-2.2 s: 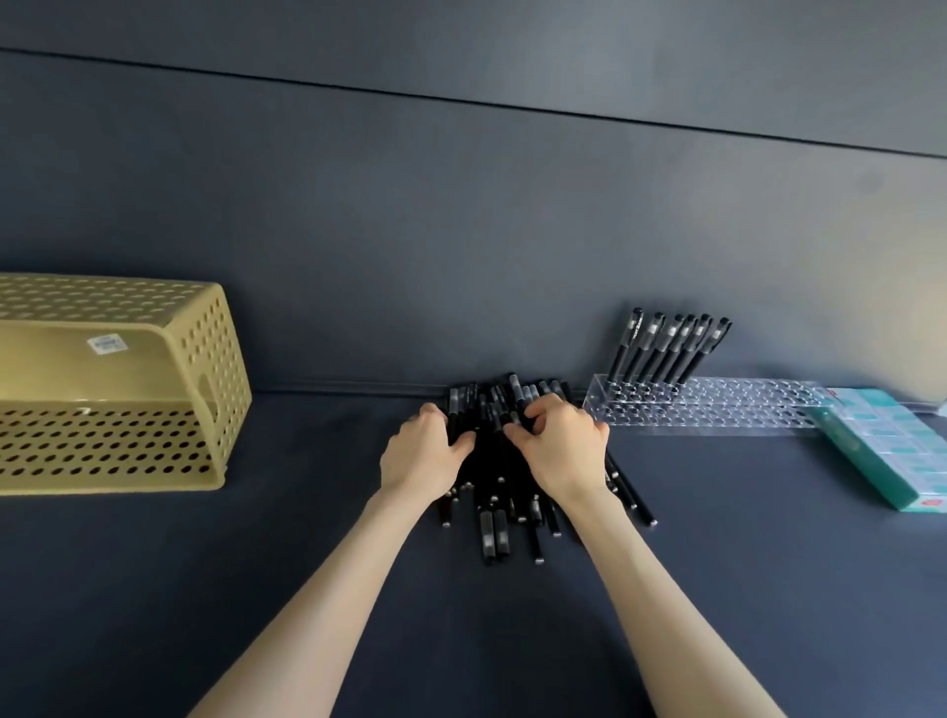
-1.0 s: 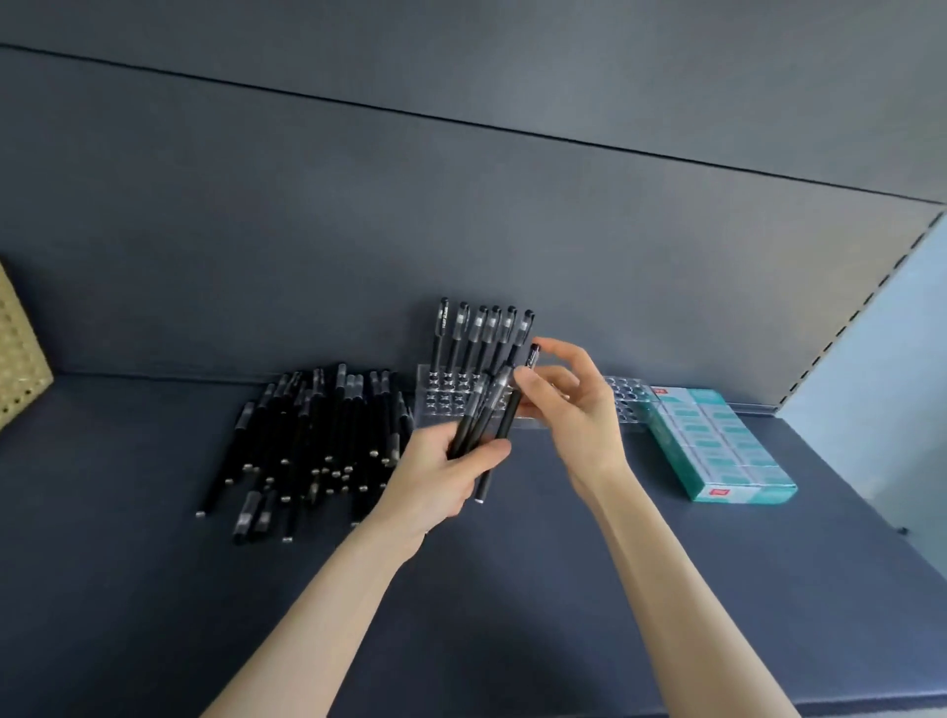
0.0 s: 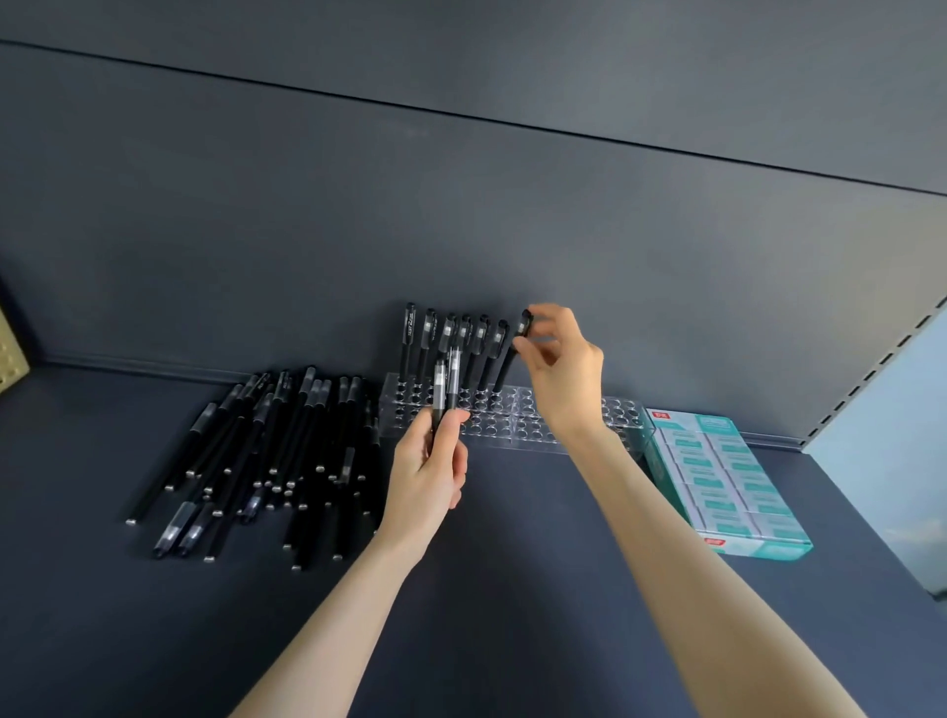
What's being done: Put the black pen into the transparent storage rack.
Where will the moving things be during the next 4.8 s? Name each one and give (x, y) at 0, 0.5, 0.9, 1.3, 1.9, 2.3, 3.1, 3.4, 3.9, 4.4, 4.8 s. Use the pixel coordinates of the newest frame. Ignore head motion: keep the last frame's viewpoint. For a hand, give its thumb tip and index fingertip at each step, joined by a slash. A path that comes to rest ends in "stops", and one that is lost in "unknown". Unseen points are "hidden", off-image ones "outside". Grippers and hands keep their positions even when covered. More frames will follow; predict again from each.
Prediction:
black gel pen: (451, 406) (468, 408) (508, 416) (559, 341) (529, 353) (523, 357) stops
black gel pen: (438, 415) (453, 417) (476, 437) (455, 420) (459, 418) (459, 419) (513, 422) (531, 425) (559, 343) (541, 360) (540, 363)
left hand: (458, 413)/(466, 425) (476, 419)/(475, 438) (504, 441)/(513, 449) (461, 419)/(484, 430) (465, 422)/(486, 431) (467, 423)/(487, 432) (504, 449)/(519, 455) (493, 445)/(488, 437) (455, 402)/(377, 368) stops
right hand: (521, 337)/(527, 311) (528, 352)/(531, 332) (523, 386)/(525, 361) (575, 317)/(593, 288) (541, 340)/(544, 314) (534, 341)/(537, 320) (528, 392)/(530, 366) (541, 384)/(559, 345) (572, 321)/(587, 288) (549, 348)/(551, 317) (554, 357)/(552, 325)

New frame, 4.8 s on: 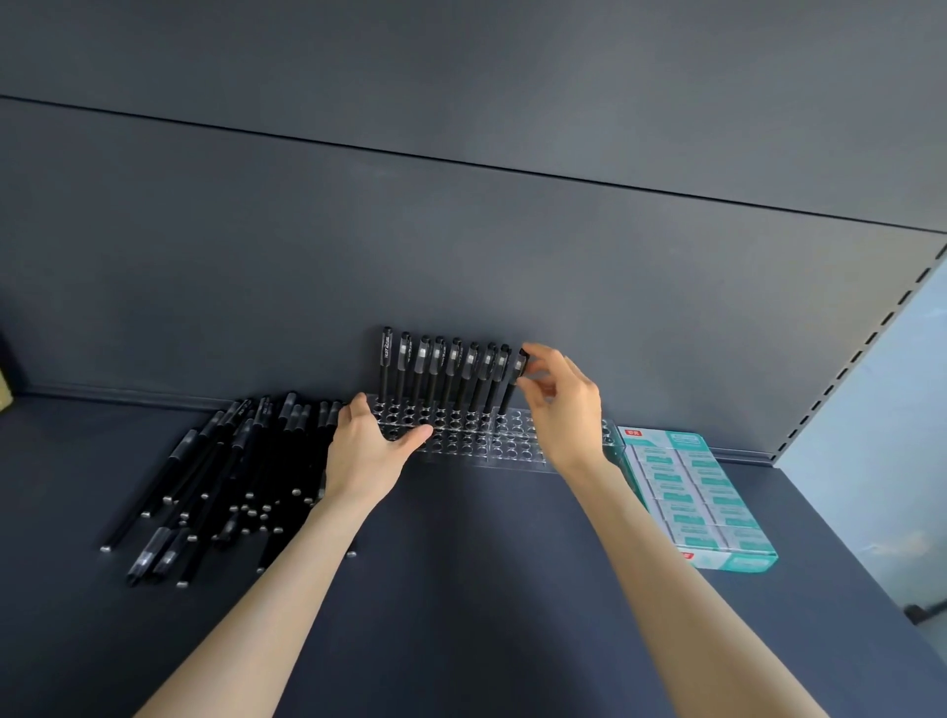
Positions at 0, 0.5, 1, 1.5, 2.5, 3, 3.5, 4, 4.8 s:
black gel pen: hidden hidden hidden hidden (296, 431) (512, 477) (562, 386) (531, 379) (529, 385)
black gel pen: hidden hidden hidden hidden (201, 417) (465, 480) (471, 433) (475, 436) (509, 449)
black gel pen: hidden hidden hidden hidden (193, 382) (456, 473) (466, 420) (467, 426) (502, 439)
left hand: (427, 419)/(359, 389) (291, 447)/(281, 437) (220, 456)/(175, 430) (199, 429)/(194, 426) (184, 409)/(209, 422) (483, 493)/(465, 531) (477, 447)/(494, 461) (476, 449)/(495, 464) (508, 463)/(526, 481)
right hand: (525, 378)/(521, 347) (413, 428)/(408, 423) (249, 437)/(297, 419) (252, 426)/(284, 418) (287, 397)/(287, 394) (516, 451)/(546, 397) (582, 360)/(603, 329) (542, 362)/(547, 335) (514, 421)/(524, 403)

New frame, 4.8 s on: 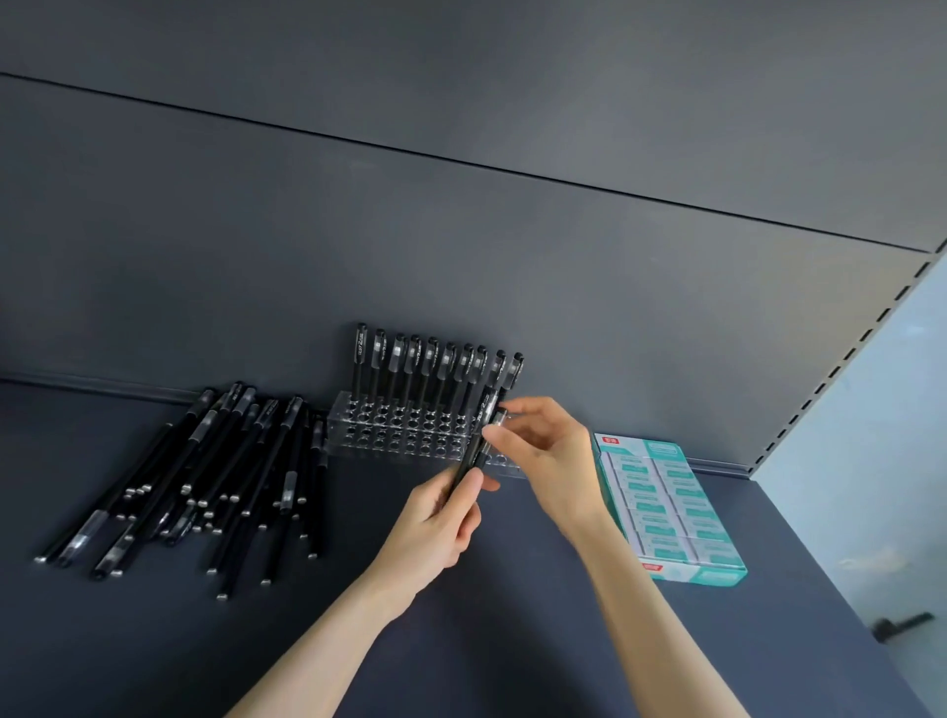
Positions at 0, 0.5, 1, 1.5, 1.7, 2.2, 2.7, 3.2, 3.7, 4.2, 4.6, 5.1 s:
black gel pen: (479, 453) (537, 412) (528, 376) (518, 389) stops
black gel pen: (472, 443) (451, 437) (435, 426) (448, 430) (459, 433) (508, 447) (564, 375) (536, 391) stops
left hand: (477, 467)/(495, 487) (453, 459)/(467, 478) (428, 445)/(447, 470) (442, 453)/(459, 475) (455, 457)/(470, 479) (484, 493)/(495, 494) (412, 420)/(331, 389) (409, 420)/(336, 391) (407, 419)/(337, 389) (212, 471)/(189, 453) (180, 454)/(140, 427) (170, 435)/(116, 452)
right hand: (485, 425)/(496, 407) (555, 385)/(584, 354) (539, 361)/(550, 331) (527, 383)/(530, 355) (528, 390)/(532, 372) (517, 430)/(529, 406) (578, 351)/(594, 325) (543, 376)/(550, 353) (548, 389)/(552, 359) (361, 457)/(356, 451) (242, 441)/(291, 426) (259, 435)/(283, 443)

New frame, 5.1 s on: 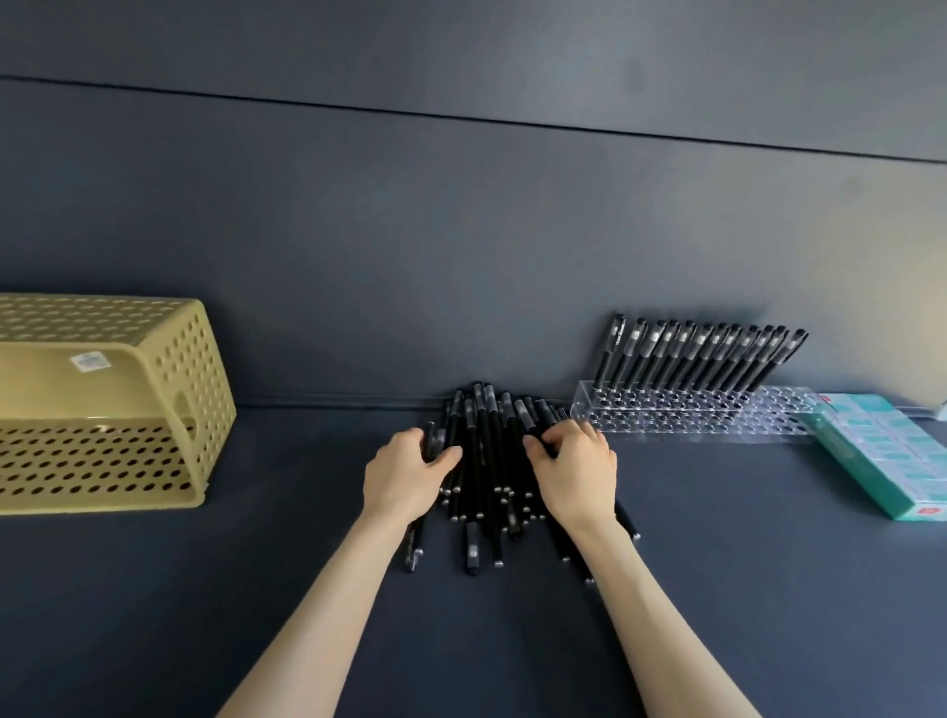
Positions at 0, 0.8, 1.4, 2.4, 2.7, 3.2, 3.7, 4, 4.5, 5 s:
black gel pen: hidden (615, 442) (833, 441) (781, 362) (788, 364) (808, 364) stops
black gel pen: hidden (561, 454) (776, 481) (740, 422) (744, 425) (818, 416) (855, 345) (829, 343) (799, 362) (818, 364)
black gel pen: hidden (551, 502) (822, 534) (796, 432) (799, 435) (822, 464) (776, 453) (768, 447) (778, 445) (829, 431)
left hand: (457, 441)/(422, 462) (600, 454)/(586, 468) (818, 474)/(797, 506) (768, 420)/(770, 435) (778, 423)/(763, 445) (816, 441)/(815, 449) (740, 412)/(757, 429) (737, 415)/(754, 430) (744, 415)/(765, 430) (797, 417)/(800, 426)
right hand: (532, 431)/(545, 436) (626, 417)/(626, 412) (854, 408)/(852, 408) (804, 350)/(801, 324) (815, 353)/(812, 328) (848, 388)/(864, 372) (886, 331)/(910, 299) (856, 326)/(871, 293) (818, 358)/(820, 329) (832, 404)/(826, 408)

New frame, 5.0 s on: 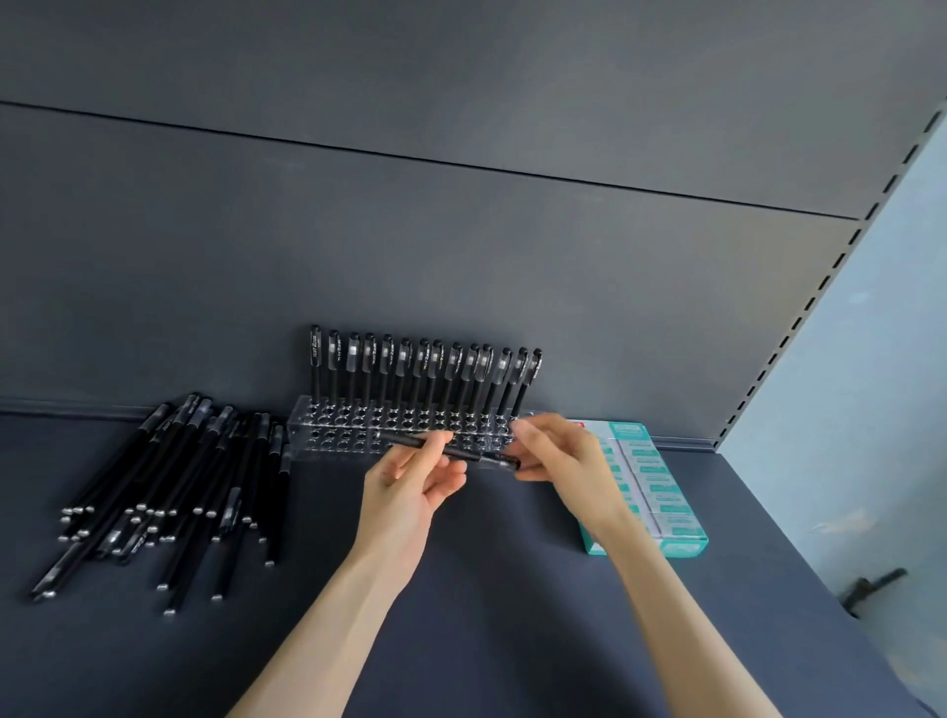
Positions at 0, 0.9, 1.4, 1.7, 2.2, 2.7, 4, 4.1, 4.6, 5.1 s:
black gel pen: (451, 450) (552, 392) (557, 368) (543, 380) stops
black gel pen: hidden hidden hidden hidden hidden hidden hidden hidden (292, 431) (527, 480)
black gel pen: hidden hidden hidden hidden hidden hidden hidden hidden (216, 415) (421, 462)
black gel pen: hidden hidden hidden hidden hidden hidden hidden hidden (193, 421) (408, 473)
left hand: (443, 436)/(451, 446) (393, 417)/(327, 394) (376, 423)/(289, 398) (375, 422)/(290, 398) (374, 422)/(284, 398) (191, 469)/(170, 452) (141, 448)/(121, 452) (132, 445)/(117, 456) (209, 430)/(218, 445) (451, 472)/(443, 505)
right hand: (513, 425)/(510, 429) (572, 374)/(595, 343) (570, 358)/(580, 320) (551, 376)/(555, 341) (555, 383)/(555, 348) (367, 445)/(361, 442) (223, 430)/(243, 441) (223, 427)/(233, 442) (301, 438)/(278, 429) (535, 474)/(544, 451)

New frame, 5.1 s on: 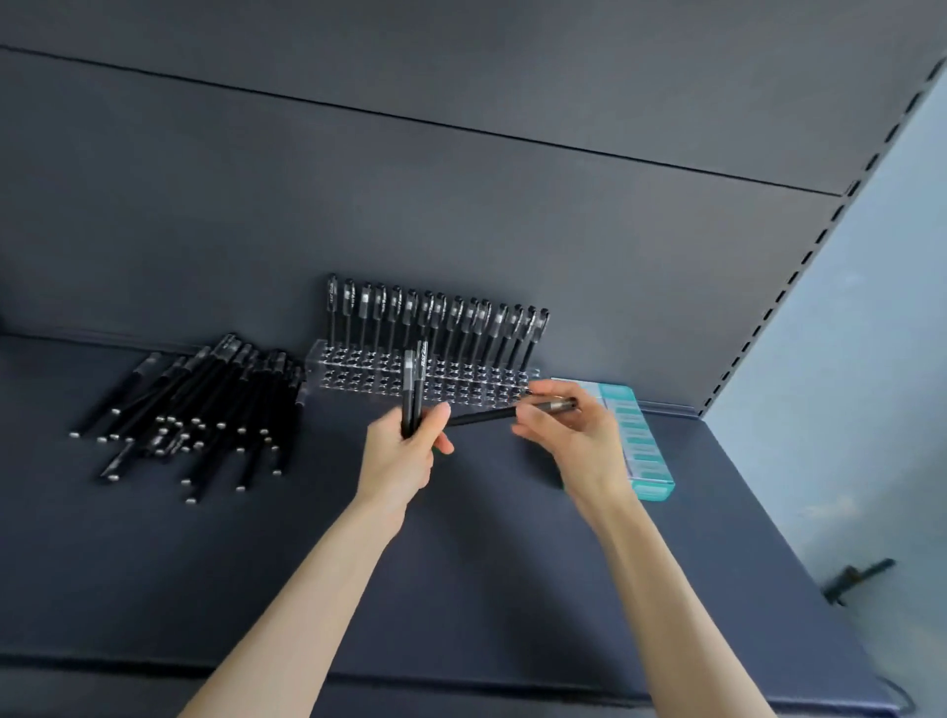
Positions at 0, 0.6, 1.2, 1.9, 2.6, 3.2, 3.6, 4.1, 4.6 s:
black gel pen: (511, 413) (577, 327) (549, 340) stops
black gel pen: (419, 394) (483, 384) (477, 383) (465, 389) (333, 297) (322, 312) stops
black gel pen: (407, 401) (469, 392) (464, 391) (445, 399) (231, 351) (236, 350) (250, 356) (325, 346) (343, 294)
left hand: (445, 403)/(436, 431) (479, 395)/(492, 411) (475, 392)/(490, 409) (465, 408)/(473, 419) (239, 361)/(261, 374) (241, 362)/(262, 371) (253, 368)/(266, 390) (312, 389)/(311, 386) (329, 364)/(318, 337)
right hand: (518, 407)/(526, 388) (585, 312)/(606, 283) (559, 326)/(564, 298) (460, 366)/(473, 349) (350, 277)/(363, 254) (328, 298)/(331, 271) (329, 303)/(327, 287) (325, 322)/(339, 297) (355, 273)/(364, 246)

